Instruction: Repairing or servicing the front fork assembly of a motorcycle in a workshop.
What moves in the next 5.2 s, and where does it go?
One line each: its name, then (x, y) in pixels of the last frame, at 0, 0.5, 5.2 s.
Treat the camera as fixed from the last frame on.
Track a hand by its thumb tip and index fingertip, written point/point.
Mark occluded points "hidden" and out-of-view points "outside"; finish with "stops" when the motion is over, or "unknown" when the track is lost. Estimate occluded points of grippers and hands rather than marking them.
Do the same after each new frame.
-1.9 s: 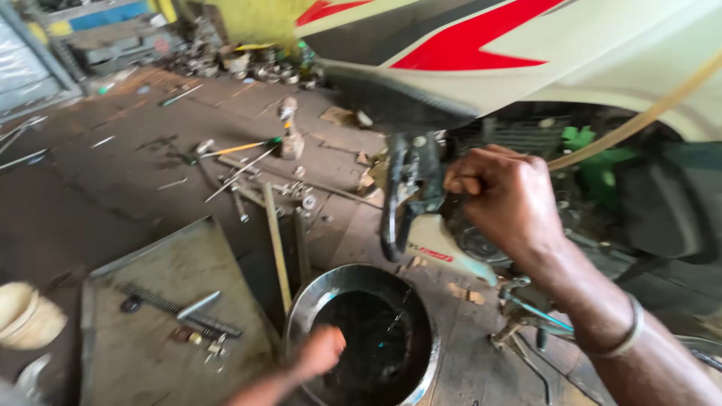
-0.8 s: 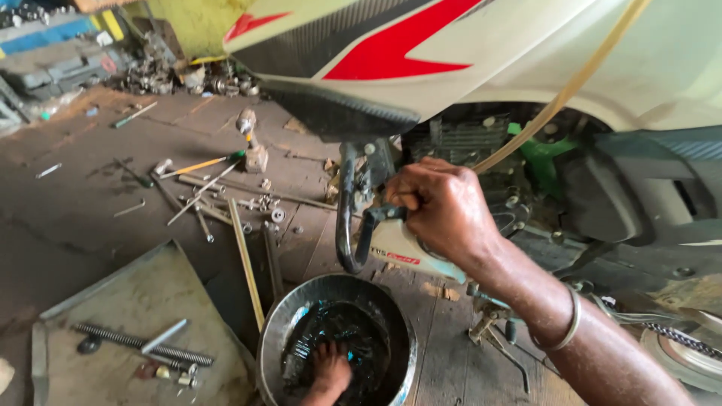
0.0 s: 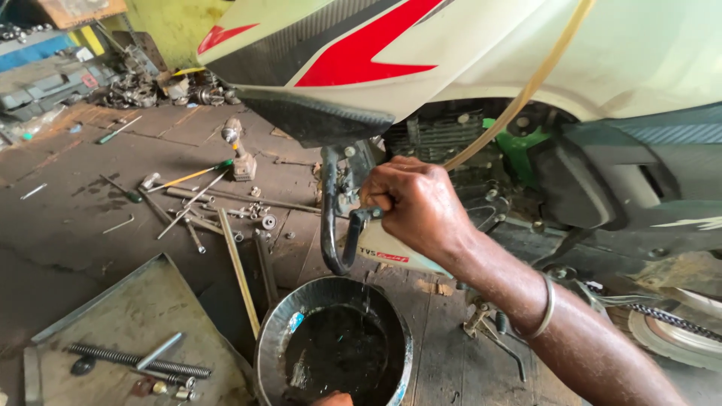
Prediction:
yellow rubber hose: (523, 99) (539, 80) hidden
left hand: (349, 405)/(345, 401) (341, 365)/(341, 360) unknown

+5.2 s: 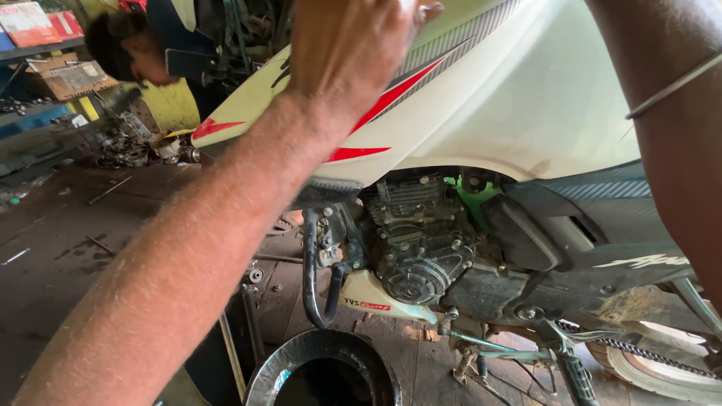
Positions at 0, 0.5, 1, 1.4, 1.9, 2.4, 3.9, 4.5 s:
dark metal fork tube: (252, 324) (252, 324) (252, 324) (252, 324) (240, 326) (225, 312) (294, 389) (315, 385)

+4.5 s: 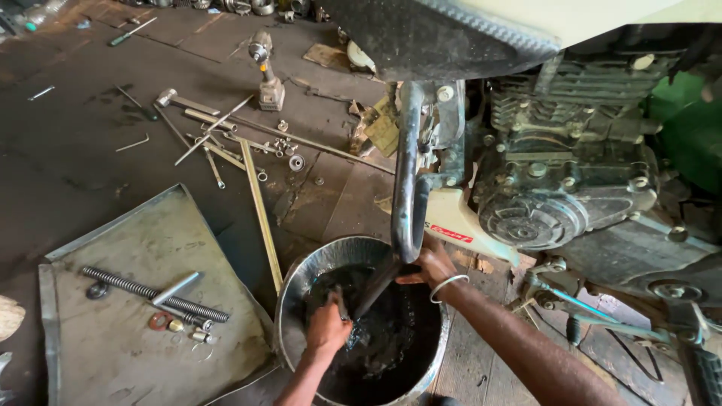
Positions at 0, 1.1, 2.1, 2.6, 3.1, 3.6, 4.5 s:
dark metal fork tube: (377, 284) (380, 287) (380, 274) (375, 281) (374, 303) (370, 293) (369, 286)
cleaning paint brush: (337, 302) (343, 317) (379, 312) (361, 328) (353, 334) (350, 257) (355, 264)
left hand: (346, 321)/(338, 302) (351, 313)/(347, 307) (364, 280)/(383, 254) (362, 321)/(368, 305) (364, 337)/(365, 329) (364, 278)/(351, 278) (370, 274)/(371, 268)
right hand: (402, 249)/(403, 233) (369, 265)/(364, 237) (361, 216)/(360, 232) (361, 250)/(356, 249) (381, 306)/(363, 266) (350, 302)/(365, 265) (351, 281)/(368, 257)

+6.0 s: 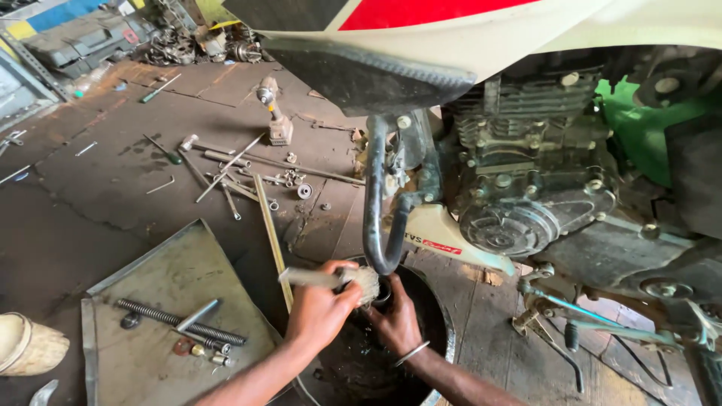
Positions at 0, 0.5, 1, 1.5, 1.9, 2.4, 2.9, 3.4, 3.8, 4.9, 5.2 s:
dark metal fork tube: (380, 300) (379, 325) (372, 308) (376, 302) (387, 300) (391, 296) (374, 303) (361, 303) (359, 319) (374, 291) (371, 289)
cleaning paint brush: (329, 280) (364, 274) (340, 279) (301, 278) (355, 358) (332, 299) (357, 305) (352, 314) (339, 366) (362, 351) (372, 357)
left hand: (357, 288)/(353, 270) (374, 290)/(370, 281) (360, 299)/(362, 283) (335, 288)/(334, 275) (356, 363)/(360, 349) (357, 298)/(358, 283) (372, 323)/(361, 311) (360, 319)/(351, 308) (344, 332)/(355, 331) (369, 339)/(378, 325) (369, 329)/(386, 325)
right hand: (365, 307)/(380, 270) (367, 314)/(372, 275) (350, 312)/(368, 288) (362, 311)/(367, 280) (368, 299)/(388, 271) (376, 302)/(395, 266) (360, 327)/(364, 292) (356, 324)/(351, 297) (374, 344)/(346, 313) (381, 255)/(359, 248) (368, 250)/(355, 250)

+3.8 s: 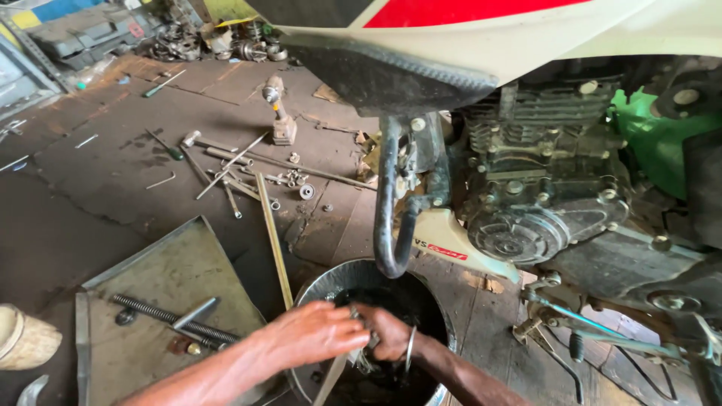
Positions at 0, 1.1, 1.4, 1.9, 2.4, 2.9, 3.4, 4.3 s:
dark metal fork tube: (359, 321) (374, 294) (371, 291) (368, 293) (368, 300) (377, 290) (378, 292) (379, 303)
cleaning paint brush: (338, 368) (361, 353) (369, 359) (360, 369) (371, 363) (377, 358) (373, 352) (375, 327)
left hand: (344, 333)/(355, 333) (369, 342)/(378, 328) (367, 332)/(384, 328) (367, 348)/(379, 341) (362, 361)/(385, 355) (365, 335)/(386, 328) (368, 329)/(382, 323) (368, 313)/(377, 305)
right hand: (373, 347)/(346, 315) (384, 258)/(361, 250) (370, 252)/(356, 251) (364, 239)/(361, 247) (342, 249)/(348, 252) (354, 250)/(357, 248) (362, 264)/(348, 258) (341, 271)/(355, 265)

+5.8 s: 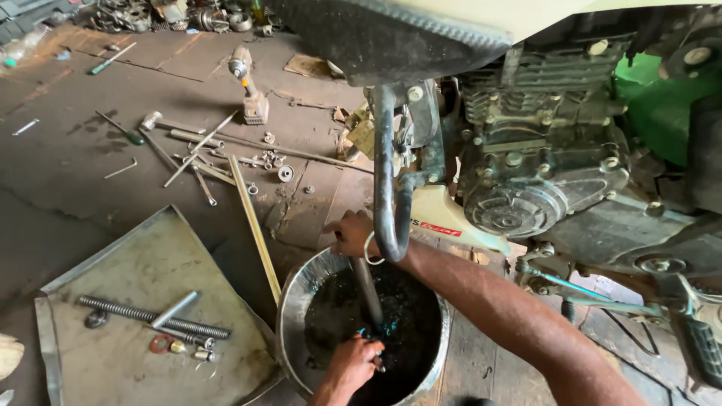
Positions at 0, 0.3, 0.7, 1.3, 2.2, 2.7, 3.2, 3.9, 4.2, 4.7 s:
dark metal fork tube: (367, 288) (370, 284) (368, 290) (371, 289) (383, 295) (381, 297) (377, 296) (375, 309) (367, 290) (366, 293)
cleaning paint brush: (373, 355) (358, 334) (353, 318) (369, 359) (369, 323) (360, 353) (341, 304) (358, 265) (357, 252) (360, 266)
left hand: (373, 362)/(381, 352) (359, 336)/(360, 333) (368, 322)/(370, 311) (360, 361)/(378, 342) (351, 307)/(368, 283) (363, 355)/(366, 341) (372, 297)/(368, 275) (363, 278)/(354, 276) (367, 269)/(351, 278) (366, 273)/(359, 267)
right hand: (331, 253)/(326, 231) (346, 251)/(326, 255) (351, 266)/(334, 268) (339, 255)/(339, 241) (333, 258)/(347, 258) (356, 283)/(353, 275) (359, 276)/(353, 244) (363, 302)/(345, 259) (350, 280)/(363, 251) (351, 280)/(356, 267)

